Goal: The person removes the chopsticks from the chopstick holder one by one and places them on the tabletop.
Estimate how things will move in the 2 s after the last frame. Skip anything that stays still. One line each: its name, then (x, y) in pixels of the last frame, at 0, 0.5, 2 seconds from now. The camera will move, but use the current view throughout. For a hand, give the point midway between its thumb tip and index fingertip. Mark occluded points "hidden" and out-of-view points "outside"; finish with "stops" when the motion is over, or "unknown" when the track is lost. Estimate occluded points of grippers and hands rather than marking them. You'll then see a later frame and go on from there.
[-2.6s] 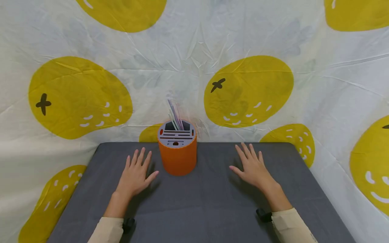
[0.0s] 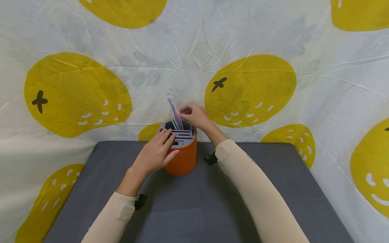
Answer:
pink straw-like chopstick: (181, 120) (181, 120) (207, 98)
right hand: (183, 114) (182, 115) (219, 76)

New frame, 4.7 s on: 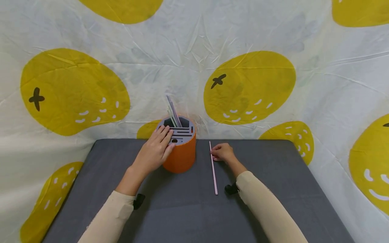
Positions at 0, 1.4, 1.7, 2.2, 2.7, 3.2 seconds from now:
right hand: (215, 153) (204, 125) (193, 113) (178, 110) (178, 111) (180, 106)

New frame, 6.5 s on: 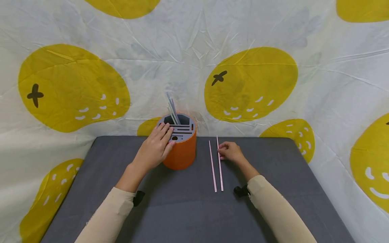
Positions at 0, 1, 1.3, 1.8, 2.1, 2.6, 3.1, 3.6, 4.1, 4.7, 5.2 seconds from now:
pale green straw-like chopstick: hidden hidden hidden hidden hidden hidden (172, 114) (173, 115) (175, 114) (185, 102) (203, 86)
right hand: (222, 150) (222, 153) (221, 151) (218, 140) (212, 130) (195, 117) (180, 117) (176, 120) (177, 116) (188, 95) (209, 76)

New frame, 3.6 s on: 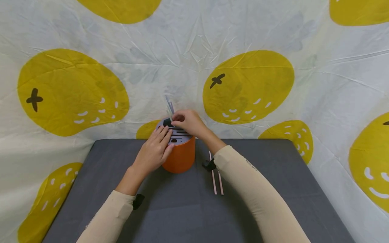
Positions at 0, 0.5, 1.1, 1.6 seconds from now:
pale green straw-like chopstick: (171, 117) (173, 116) (184, 104) (201, 89)
right hand: (174, 122) (175, 118) (187, 98) (207, 79)

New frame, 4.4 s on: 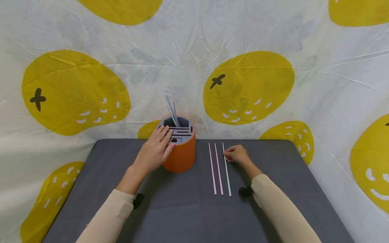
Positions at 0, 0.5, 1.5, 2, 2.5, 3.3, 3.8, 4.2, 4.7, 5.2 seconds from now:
pale green straw-like chopstick: (171, 116) (171, 116) (171, 116) (171, 116) (171, 116) (171, 117) (173, 118) (178, 116) (194, 105) (216, 99)
right hand: (227, 155) (227, 156) (215, 129) (198, 118) (182, 120) (176, 121) (176, 119) (180, 112) (199, 99) (227, 90)

